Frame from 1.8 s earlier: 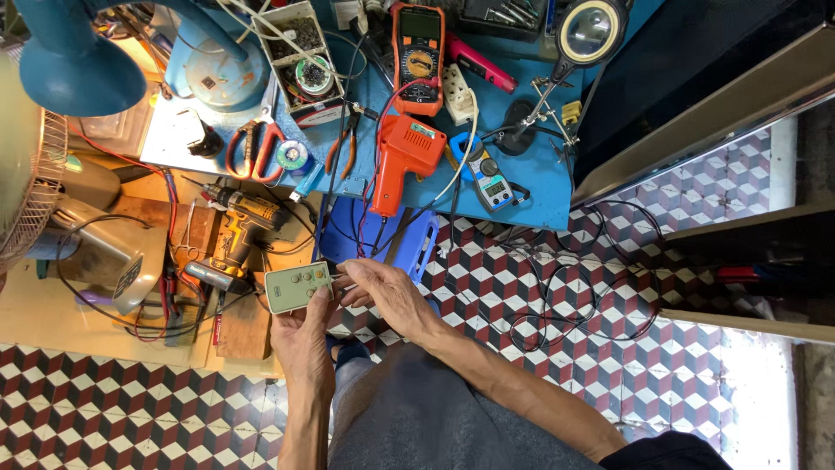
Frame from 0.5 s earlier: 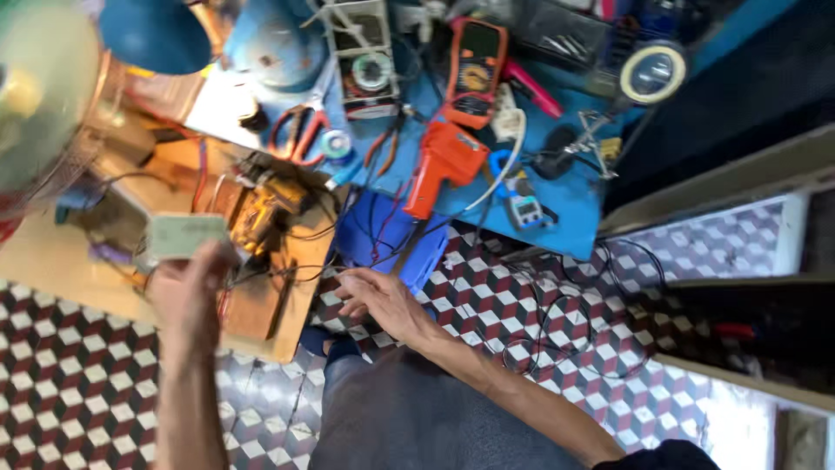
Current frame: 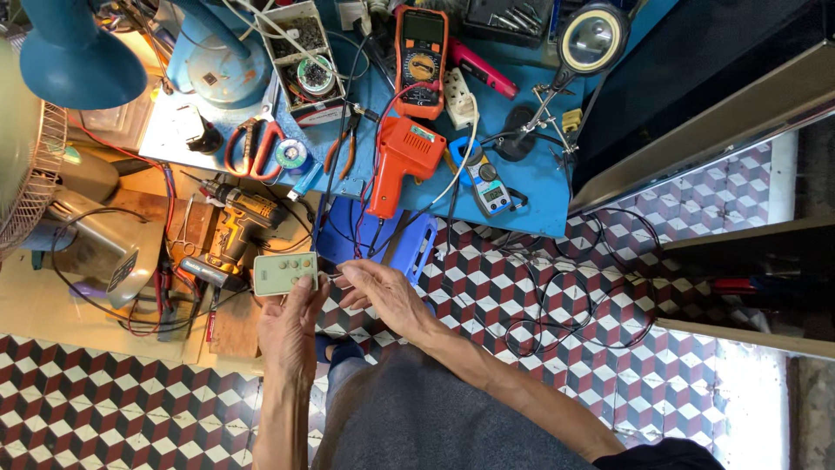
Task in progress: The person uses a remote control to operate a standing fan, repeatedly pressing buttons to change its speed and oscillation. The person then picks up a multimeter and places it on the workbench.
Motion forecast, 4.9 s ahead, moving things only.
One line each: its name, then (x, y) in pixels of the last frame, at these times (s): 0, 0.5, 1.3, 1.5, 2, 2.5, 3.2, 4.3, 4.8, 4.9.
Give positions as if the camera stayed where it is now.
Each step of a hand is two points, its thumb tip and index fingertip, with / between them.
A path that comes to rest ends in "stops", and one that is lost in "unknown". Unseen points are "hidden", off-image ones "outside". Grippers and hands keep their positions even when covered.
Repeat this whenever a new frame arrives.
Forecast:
pale green fan remote control: (286, 274) (304, 276) (304, 282) (304, 286) (302, 287) (301, 306) (154, 432) (54, 239) (23, 281) (13, 287)
left hand: (304, 281)/(298, 267) (322, 285)/(317, 271) (322, 291)/(317, 278) (321, 294)/(316, 281) (319, 296)/(313, 281) (321, 311)/(317, 295) (141, 456)/(85, 441) outside outside outside
right hand: (354, 271)/(341, 269) (354, 272)/(341, 272) (353, 278)/(342, 279) (351, 281)/(340, 279) (348, 278)/(337, 281) (347, 288)/(332, 290) (151, 384)/(136, 404) (30, 197)/(75, 189) (25, 253)/(62, 238) (13, 263)/(54, 246)

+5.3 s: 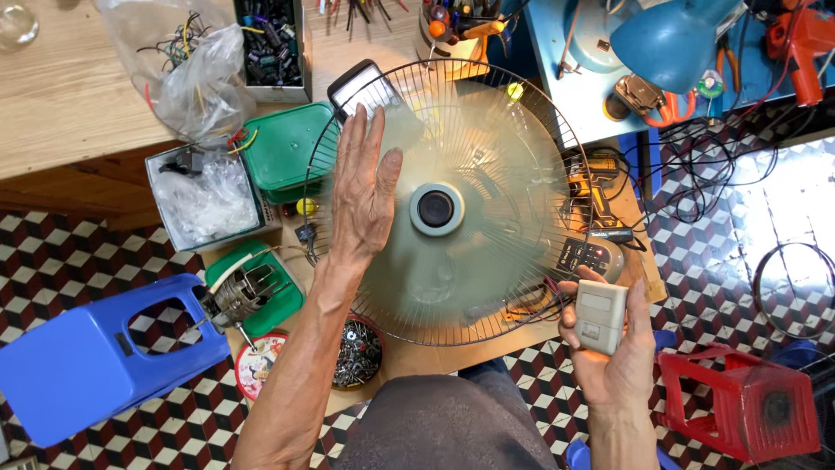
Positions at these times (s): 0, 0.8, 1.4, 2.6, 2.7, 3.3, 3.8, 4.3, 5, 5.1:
pale green fan remote control: (600, 316) (583, 342) (541, 319) (541, 306) (543, 315) (541, 320) (543, 315) (545, 312) (538, 323) (541, 328)
left hand: (395, 157)/(376, 110) (581, 362)/(571, 311) (564, 325)/(553, 313) (558, 308)/(547, 295) (561, 319)/(552, 307) (548, 325)/(547, 315) (542, 316)/(551, 306) (545, 311)/(544, 294) (532, 323)/(531, 303) (531, 329)/(531, 314)
right hand: (647, 283)/(583, 271) (611, 326)/(604, 316) (575, 324)/(563, 321) (566, 330)/(548, 323) (565, 332)/(546, 323) (578, 332)/(559, 325) (581, 331)/(560, 322) (566, 306)/(544, 295) (559, 317)/(537, 307) (567, 320)/(544, 311)

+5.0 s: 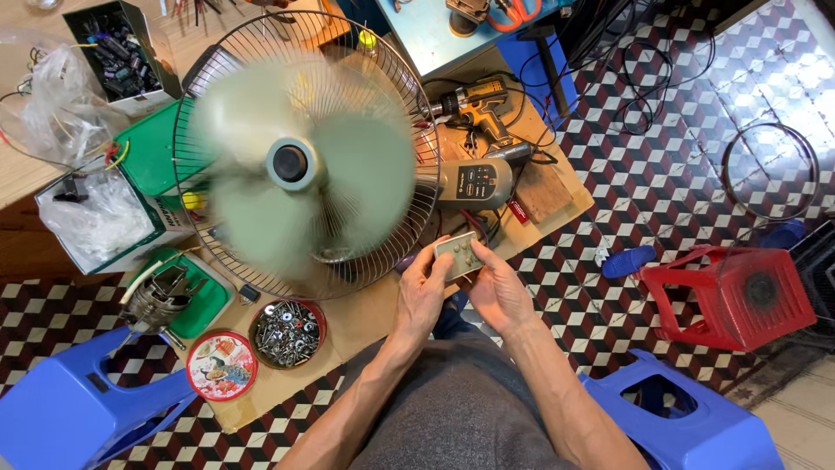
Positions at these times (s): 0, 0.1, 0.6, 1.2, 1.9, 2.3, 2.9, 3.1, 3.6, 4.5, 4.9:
pale green fan remote control: (459, 255) (467, 259) (478, 258) (481, 256) (479, 250) (479, 251) (483, 246) (482, 244) (482, 267) (649, 245) (674, 165)
left hand: (446, 254)/(450, 237) (452, 261)/(457, 249) (462, 267)/(465, 252) (459, 259)/(467, 251) (456, 253)/(464, 246) (457, 255)/(464, 248) (462, 250)/(469, 241) (463, 255)/(463, 238) (238, 201)/(166, 181) (631, 226)/(625, 227) (645, 162)/(634, 165)
right hand: (479, 244)/(461, 241) (488, 245)/(469, 243) (493, 254)/(478, 245) (495, 250)/(479, 245) (494, 245)/(478, 240) (493, 247)/(477, 240) (496, 240)/(478, 234) (496, 235)/(477, 228) (496, 259)/(473, 252) (657, 238)/(633, 232) (707, 158)/(681, 152)

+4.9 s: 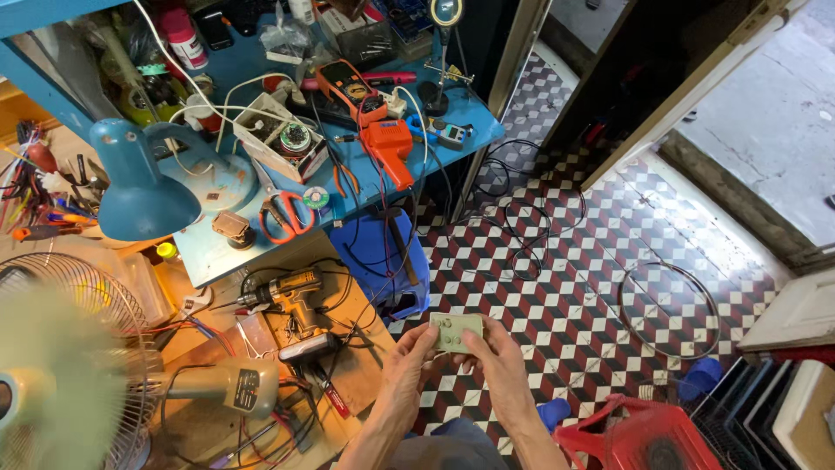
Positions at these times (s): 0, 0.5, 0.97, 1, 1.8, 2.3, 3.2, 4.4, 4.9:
pale green fan remote control: (457, 333) (427, 247) (469, 205) (472, 204) (478, 199) (473, 206) (473, 205) (430, 235) (405, 288)
left hand: (429, 331)/(435, 328) (426, 288)/(415, 275) (465, 259)/(452, 257) (466, 258)/(454, 256) (468, 245)/(450, 246) (465, 248)/(450, 253) (461, 245)/(450, 250) (427, 252)/(417, 251) (407, 296)/(395, 304)
right hand: (468, 331)/(462, 319) (428, 251)/(419, 248) (444, 231)/(430, 236) (446, 230)/(431, 235) (459, 228)/(446, 238) (458, 229)/(444, 240) (453, 227)/(439, 238) (421, 222)/(411, 234) (412, 256)/(404, 268)

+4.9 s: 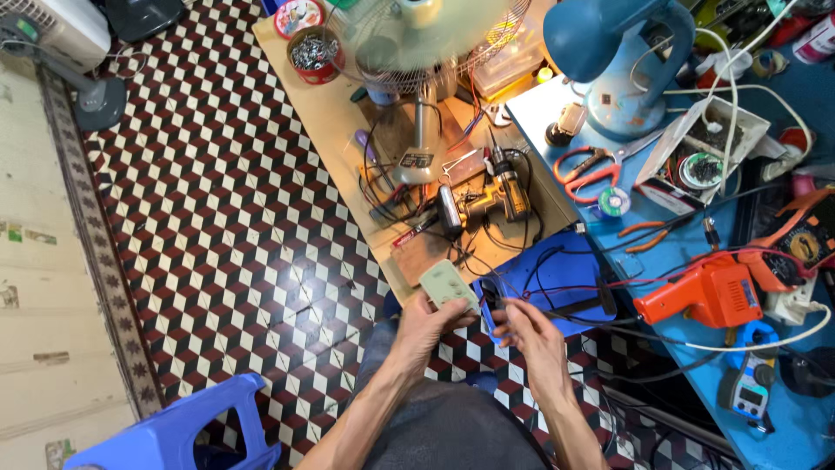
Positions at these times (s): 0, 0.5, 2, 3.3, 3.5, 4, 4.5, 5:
pale green fan remote control: (447, 287) outside hidden (524, 106) stops
blue clamp multimeter: (754, 372) (754, 372) (754, 372) (754, 372) (754, 372) (754, 372) (754, 372) (719, 361)
left hand: (460, 298)/(457, 286) (351, 23)/(341, 3) (517, 112)/(511, 109) (552, 346)/(541, 360) (569, 360)/(563, 362) (587, 378)/(585, 371) (587, 380)/(588, 372) (590, 386)/(590, 377)
right hand: (513, 309)/(502, 300) (504, 304)/(502, 300) (417, 334)/(420, 331) (720, 468)/(719, 454) (755, 459)/(753, 445) (749, 398)/(753, 391) (726, 383)/(727, 377) (648, 346)/(708, 355)

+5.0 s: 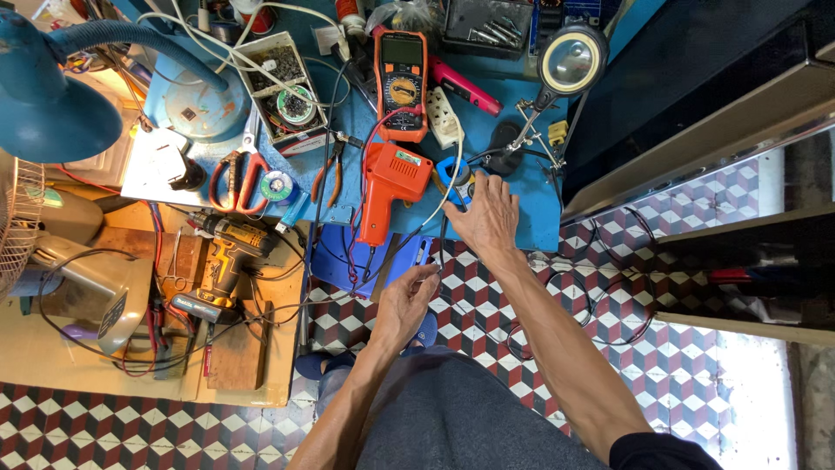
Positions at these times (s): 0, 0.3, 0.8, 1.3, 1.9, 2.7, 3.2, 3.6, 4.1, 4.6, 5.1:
blue clamp multimeter: (461, 185) (457, 184) (471, 190) (479, 202) (353, 257) (290, 328) (285, 383) (289, 386) (352, 344) (443, 160) (500, 37)
left hand: (434, 278)/(435, 268) (439, 279)/(439, 266) (464, 243)/(455, 211) (471, 219)/(472, 207) (326, 237)/(380, 229) (282, 271)/(333, 274) (299, 302)/(343, 317) (301, 305)/(349, 312) (347, 298)/(389, 288) (437, 197)/(440, 182) (487, 65)/(484, 71)
right hand: (444, 210)/(476, 176) (446, 203)/(476, 176) (468, 202)/(490, 167) (471, 214)/(521, 183) (390, 250)/(393, 243) (330, 315)/(320, 310) (341, 345)/(327, 348) (349, 352)/(313, 353) (371, 377)/(384, 322) (454, 204)/(446, 182) (469, 206)/(474, 188)

